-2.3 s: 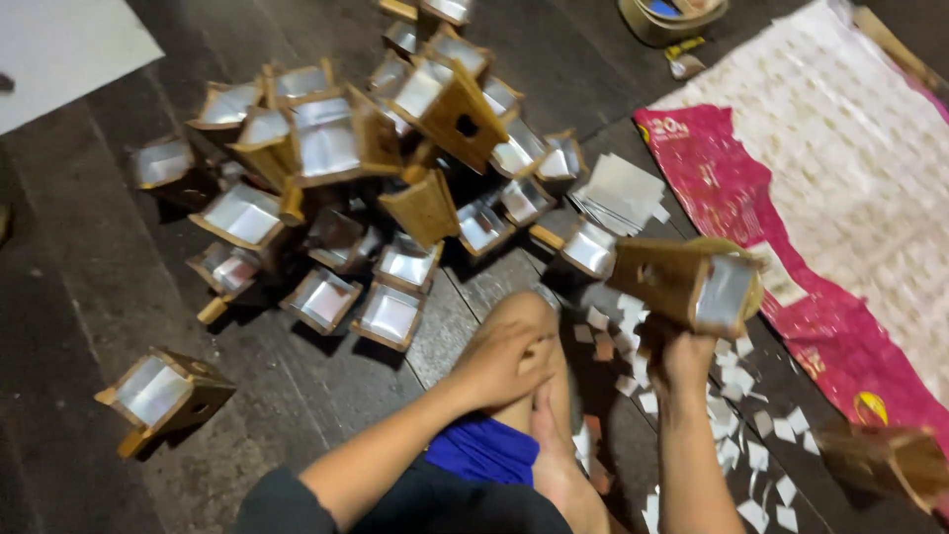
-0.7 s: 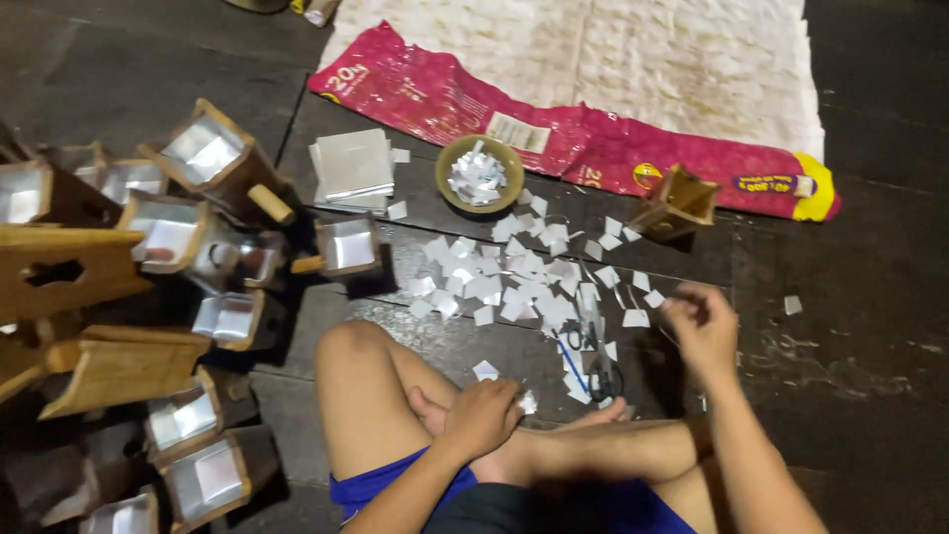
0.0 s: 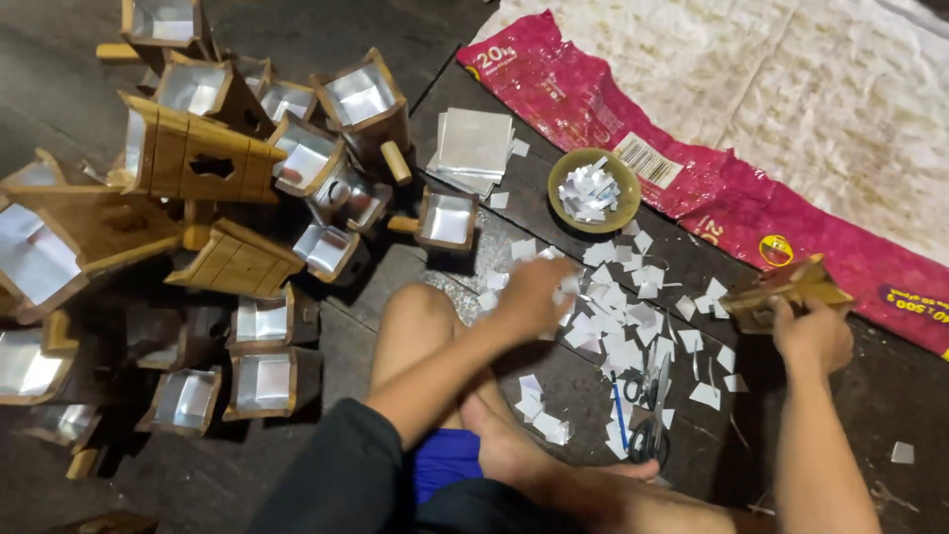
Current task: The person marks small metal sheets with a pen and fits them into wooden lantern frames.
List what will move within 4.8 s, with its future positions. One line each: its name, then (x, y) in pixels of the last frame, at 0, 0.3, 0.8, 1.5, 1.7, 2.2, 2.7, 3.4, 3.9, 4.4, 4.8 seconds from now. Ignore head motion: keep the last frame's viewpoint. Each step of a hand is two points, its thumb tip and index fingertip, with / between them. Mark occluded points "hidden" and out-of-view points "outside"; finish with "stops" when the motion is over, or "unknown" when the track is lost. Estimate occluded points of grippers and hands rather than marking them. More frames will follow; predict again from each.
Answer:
unlined wooden lantern frame: (786, 294) (698, 305) (601, 360) (587, 351) (587, 360) (590, 362) (588, 341) (589, 335) (576, 332) stops
blue pen: (618, 412) (618, 412) (623, 395) (627, 378) (667, 368) (664, 265) (599, 205) (550, 151) (532, 149) (539, 138) (545, 138)
square metal sheet: (476, 141) (476, 141) (476, 141) (476, 141) (476, 141) (476, 141) (476, 141) (476, 141) (476, 141) (474, 125) (481, 120)
left hand: (566, 296)/(575, 270) (591, 360)/(594, 308) (561, 386)/(605, 327) (577, 365)/(565, 331) (564, 370)/(557, 324) (563, 392)/(591, 335) (572, 372)/(591, 327) (576, 370)/(589, 313) (588, 371)/(603, 322) (584, 368)/(600, 311) (579, 362)/(603, 322)
right hand: (777, 300)/(800, 307) (701, 349)/(716, 328) (616, 382)/(604, 360) (630, 391)/(636, 382) (662, 381)/(668, 377) (645, 270)/(656, 262) (607, 219)/(604, 211) (537, 163)/(552, 165) (506, 163)/(536, 158) (529, 162)/(533, 160) (540, 152)/(538, 163)

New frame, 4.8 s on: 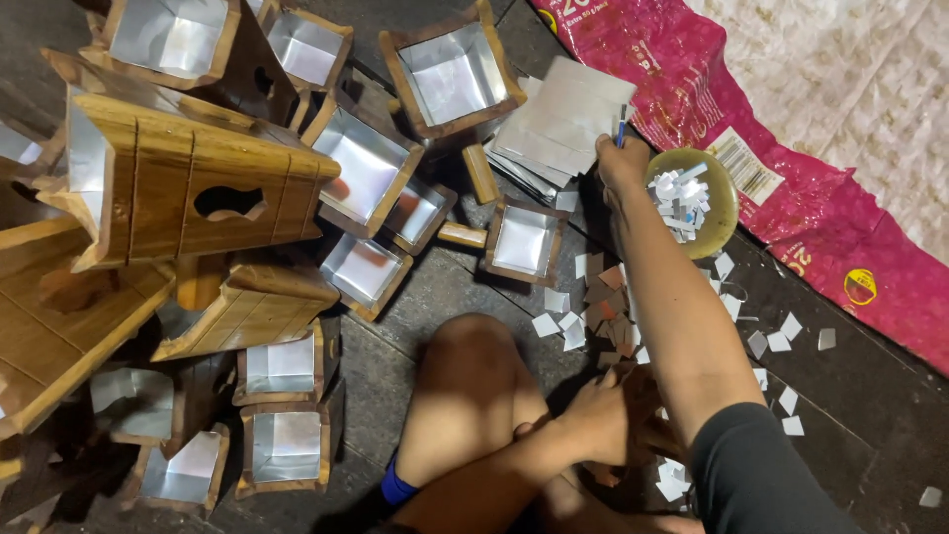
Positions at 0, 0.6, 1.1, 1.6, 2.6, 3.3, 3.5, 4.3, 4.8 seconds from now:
blue pen: (621, 126) (622, 134) (624, 132) (624, 129) (884, 242) (710, 482) (688, 458) (737, 486) (698, 456)
square metal sheet: (572, 116) (555, 149) (562, 143) (562, 145) (822, 219) outside (671, 524) stops
left hand: (651, 452)/(684, 405) (635, 453)/(616, 424) (631, 452)/(623, 422) (622, 450)/(625, 421) (614, 441)/(646, 369) (601, 452)/(586, 371) (607, 445)/(591, 401) (616, 426)/(600, 386) (614, 425)/(605, 389)
right hand: (607, 140)/(600, 153) (601, 161)/(602, 162) (610, 141)/(614, 169) (603, 161)/(605, 149) (835, 234)/(870, 227) (668, 473)/(674, 464) (656, 449)/(658, 449) (712, 459)/(712, 465) (655, 431)/(666, 436)

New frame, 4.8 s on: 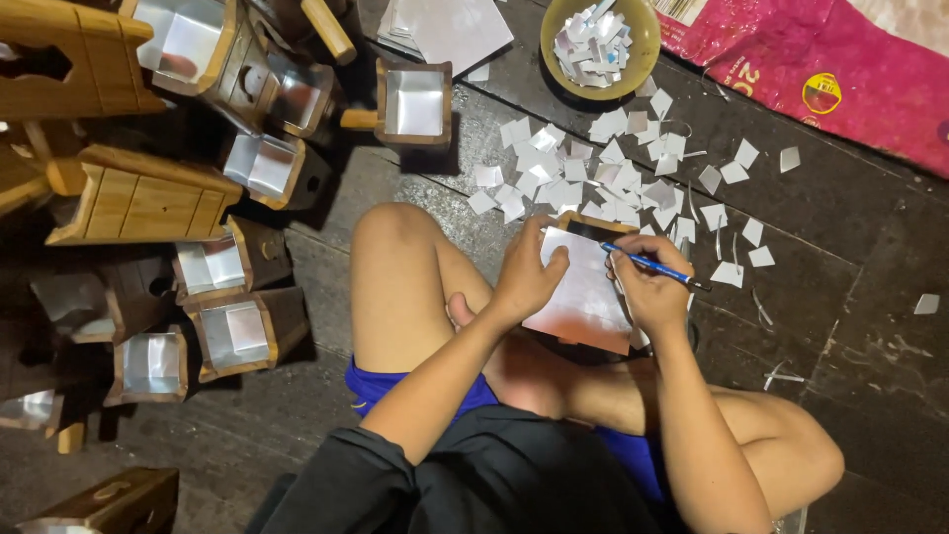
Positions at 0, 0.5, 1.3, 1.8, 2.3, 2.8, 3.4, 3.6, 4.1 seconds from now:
unlined wooden lantern frame: (596, 230) (593, 228) (584, 253) (584, 257) stops
blue pen: (655, 266) (653, 261) (654, 303) (698, 314) (671, 317) (652, 318) stops
square metal sheet: (581, 291) (578, 292) (571, 312) (568, 317) stops
left hand: (564, 251)/(555, 222) (562, 254)/(554, 225) (550, 272)/(539, 254) (547, 275)/(531, 255) (551, 277)/(538, 247) (549, 278)/(539, 251) (544, 270)/(539, 257) stops
right hand: (609, 252)/(620, 253) (610, 250)/(615, 250) (636, 282)/(622, 268) (698, 287)/(687, 265) (635, 288)/(639, 284) (615, 295)/(626, 297) stops

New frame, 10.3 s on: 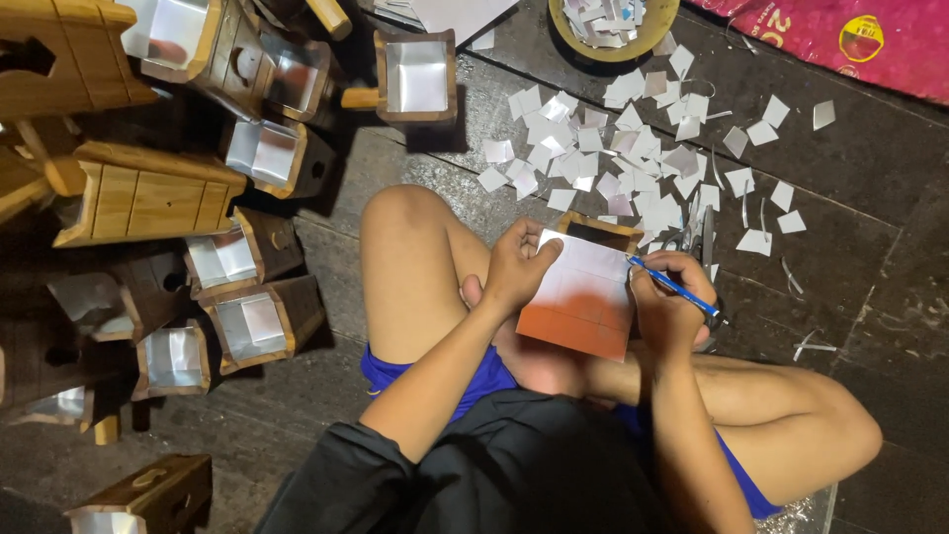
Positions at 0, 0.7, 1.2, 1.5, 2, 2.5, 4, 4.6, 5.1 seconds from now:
unlined wooden lantern frame: (599, 231) (600, 234) (602, 234) (602, 234) (602, 235) (602, 233) (604, 232) (602, 232) (579, 224)
blue pen: (676, 288) (676, 288) (678, 289) (678, 291) (681, 292) (680, 288) (682, 286) (682, 279) (619, 264)
right hand: (639, 268)/(649, 269) (639, 266)/(649, 268) (642, 268)/(650, 269) (642, 267)/(652, 268) (642, 268)/(650, 269) (643, 267)/(650, 268) (643, 270)/(648, 268) (645, 267)/(650, 264) (577, 244)/(582, 248)

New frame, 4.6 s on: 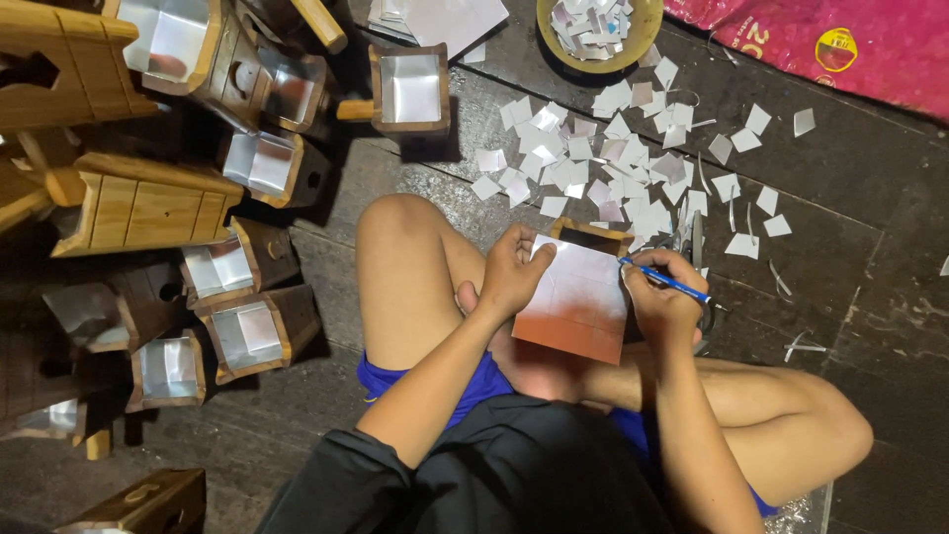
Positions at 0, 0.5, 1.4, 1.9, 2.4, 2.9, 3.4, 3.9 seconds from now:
unlined wooden lantern frame: (590, 237) (568, 230) (566, 229) (567, 228) (567, 228) (581, 285) stops
blue pen: (669, 282) (607, 267) (609, 261) (611, 264) (613, 253) (692, 322) (690, 294) (686, 287)
square metal sheet: (571, 298) (557, 305) (560, 304) (560, 303) (563, 303) (593, 279) (615, 221) (603, 220)
right hand: (633, 271)/(638, 267) (566, 249)/(571, 252) (571, 248)/(577, 251) (570, 252)/(577, 257) (574, 241)/(580, 246) (634, 312)/(652, 283) (628, 269)/(636, 277) (623, 267)/(635, 274)

